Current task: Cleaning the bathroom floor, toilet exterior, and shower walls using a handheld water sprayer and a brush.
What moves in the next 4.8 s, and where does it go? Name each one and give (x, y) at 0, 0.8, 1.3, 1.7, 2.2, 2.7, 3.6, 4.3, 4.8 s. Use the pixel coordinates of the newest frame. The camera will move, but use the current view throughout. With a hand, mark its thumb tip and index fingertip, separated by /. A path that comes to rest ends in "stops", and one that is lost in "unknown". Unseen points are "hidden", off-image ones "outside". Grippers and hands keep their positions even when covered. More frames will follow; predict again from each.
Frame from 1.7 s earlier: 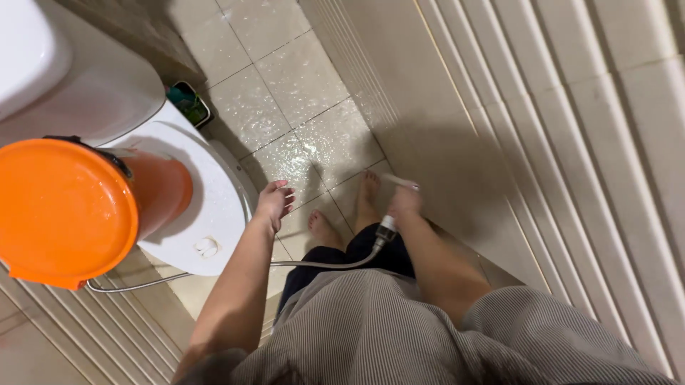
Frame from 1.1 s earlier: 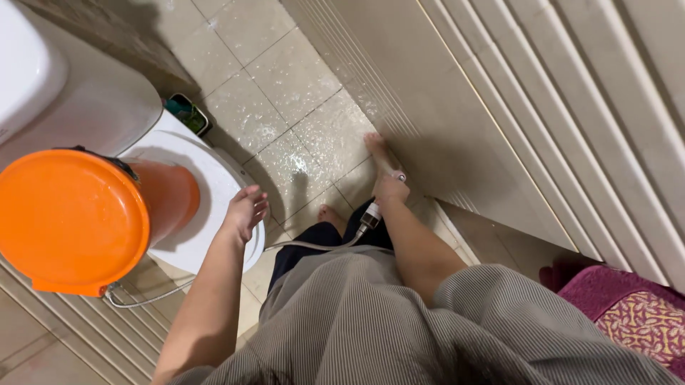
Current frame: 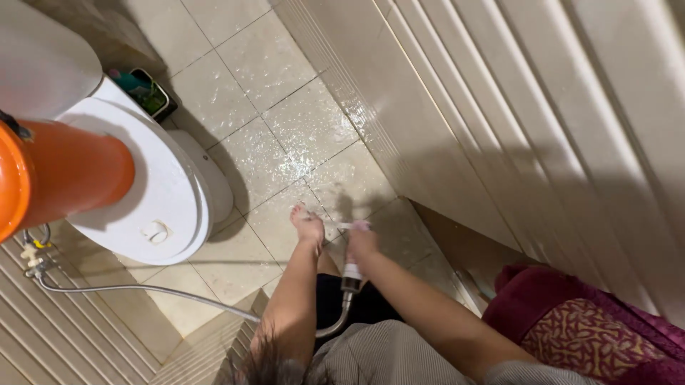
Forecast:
pink handheld bidet sprayer: (355, 255) (352, 196) (246, 134) (322, 89) (279, 69) (244, 50) (239, 20) (235, 23) outside
left hand: (312, 213)/(316, 216) (281, 207)/(282, 201) (247, 96)/(259, 99) (226, 138)/(217, 133) (224, 114)/(223, 112) (227, 85)/(233, 87) (194, 130)/(192, 124) (196, 61)/(199, 59) (210, 1)/outside
right hand: (350, 227)/(348, 233) (344, 171)/(347, 179) (222, 118)/(229, 122) (309, 65)/(312, 70) (260, 51)/(264, 55) (222, 38)/(229, 43) outside (219, 3)/(222, 7) outside

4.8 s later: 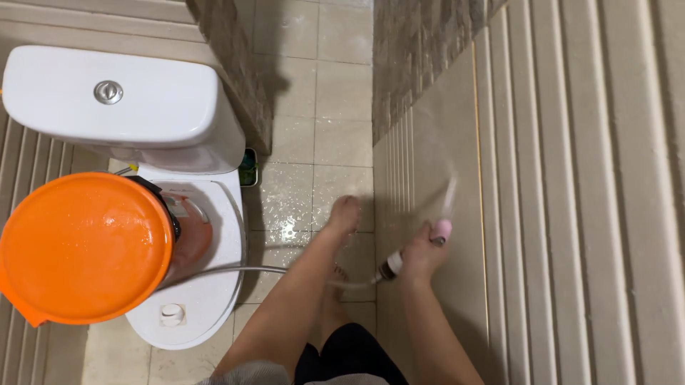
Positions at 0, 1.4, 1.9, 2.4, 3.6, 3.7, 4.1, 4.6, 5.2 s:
pink handheld bidet sprayer: (417, 248) (298, 276) (318, 233) (304, 205) (289, 219) (289, 239) (140, 364) (96, 291) (46, 256)
left hand: (356, 199)/(360, 199) (263, 263)/(266, 255) (292, 204)/(299, 210) (263, 197)/(252, 188) (259, 195)/(265, 202) (278, 215)/(279, 213) (155, 317)/(167, 310) (81, 299)/(68, 289) (80, 330)/(79, 320)
right hand: (427, 221)/(421, 235) (282, 253)/(285, 263) (299, 216)/(299, 217) (293, 199)/(295, 205) (274, 215)/(280, 217) (278, 234)/(284, 233) (128, 366)/(138, 362) (72, 282)/(89, 281) (27, 248)/(44, 250)

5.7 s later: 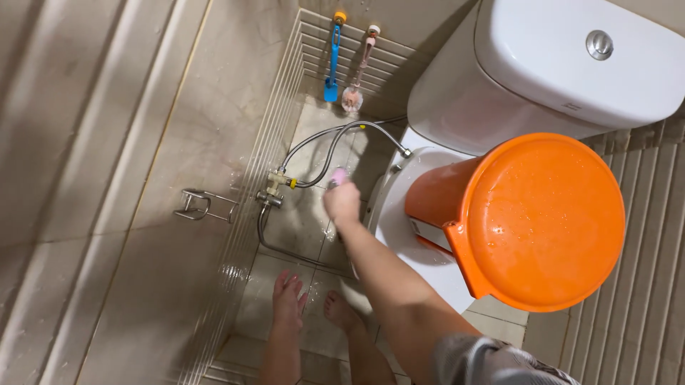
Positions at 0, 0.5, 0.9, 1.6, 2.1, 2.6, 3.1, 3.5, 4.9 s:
pink handheld bidet sprayer: (337, 192) (356, 196) (345, 238) (339, 167) (343, 181) (333, 200) (350, 341) outside outside
blue long-handled scrub brush: (334, 62) (334, 62) (334, 62) (334, 62) (332, 67) (322, 107) (317, 249) (388, 345) (505, 355)
left hand: (295, 279)/(288, 271) (303, 270)/(298, 261) (319, 204)/(337, 203) (349, 158)/(345, 170) (351, 185)/(348, 191) (340, 203)/(340, 210) (354, 329)/(357, 343) outside outside
right hand: (328, 184)/(332, 190) (352, 186)/(358, 189) (324, 231)/(330, 236) (335, 69)/(345, 73) (324, 47)/(336, 47) (320, 104)/(325, 111) (344, 276)/(340, 262) (411, 376)/(402, 359) (499, 381)/(501, 377)

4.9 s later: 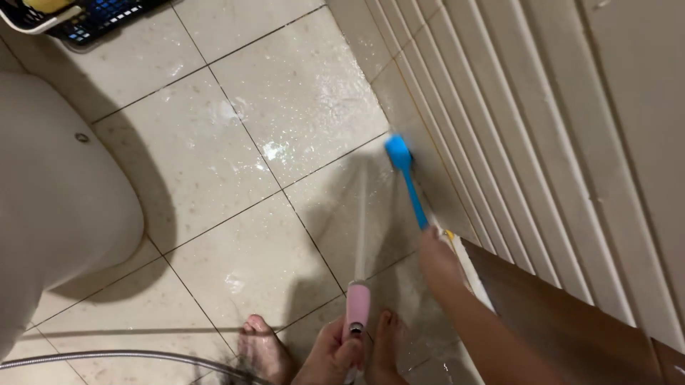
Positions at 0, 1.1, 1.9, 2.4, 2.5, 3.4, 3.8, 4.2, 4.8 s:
pink handheld bidet sprayer: (355, 326) (355, 327) (355, 333) (330, 359) (306, 384) hidden hidden hidden hidden
blue long-handled scrub brush: (411, 187) (408, 176) (394, 136) (363, 175) (327, 240) outside outside hidden outside
left hand: (352, 339)/(360, 342) (356, 338)/(361, 344) (361, 344)/(364, 346) (335, 363)/(339, 370) outside unknown
right hand: (421, 227)/(421, 219) (426, 234)/(425, 222) (419, 190)/(420, 196) (373, 200)/(373, 205) (329, 288)/(340, 278) outside outside unknown

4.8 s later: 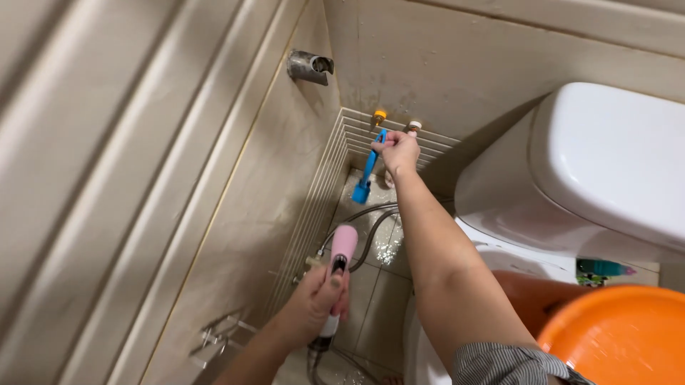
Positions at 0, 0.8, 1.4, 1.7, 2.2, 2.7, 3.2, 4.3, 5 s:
pink handheld bidet sprayer: (335, 278) (340, 278) (338, 266) (337, 262) outside outside outside outside outside
blue long-handled scrub brush: (370, 166) (363, 152) (366, 149) (372, 140) stops
left hand: (339, 279)/(341, 294) (334, 290)/(347, 292) (333, 281)/(340, 283) (339, 271)/(338, 278) (374, 366)/(387, 378) outside outside outside outside
right hand: (374, 146)/(384, 143) (369, 130)/(373, 128) (376, 131)/(383, 132) (378, 157)/(364, 158) (381, 366)/(372, 342) outside outside outside outside

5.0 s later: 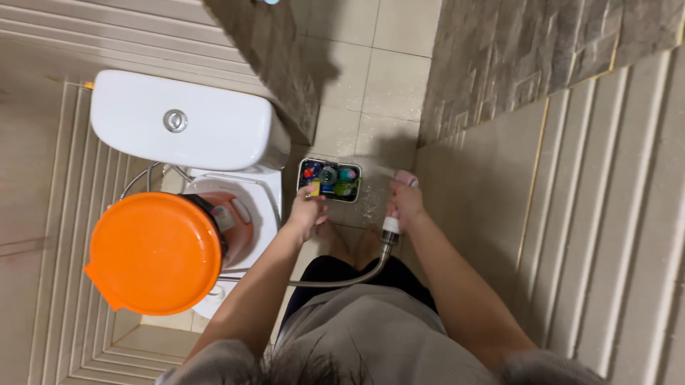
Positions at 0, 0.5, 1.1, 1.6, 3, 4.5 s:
pink handheld bidet sprayer: (397, 203) (404, 192) (390, 188) (367, 176) (360, 139) (439, 172)
left hand: (319, 201)/(316, 185) (253, 212)/(254, 199) (231, 213)/(228, 203) (257, 193)/(257, 184) (349, 80)/(354, 92) (388, 106)/(384, 124)
right hand: (392, 183)/(395, 191) (403, 169)/(402, 168) (389, 163)/(389, 168) (357, 154)/(359, 161) (346, 115)/(353, 129) (452, 144)/(447, 152)

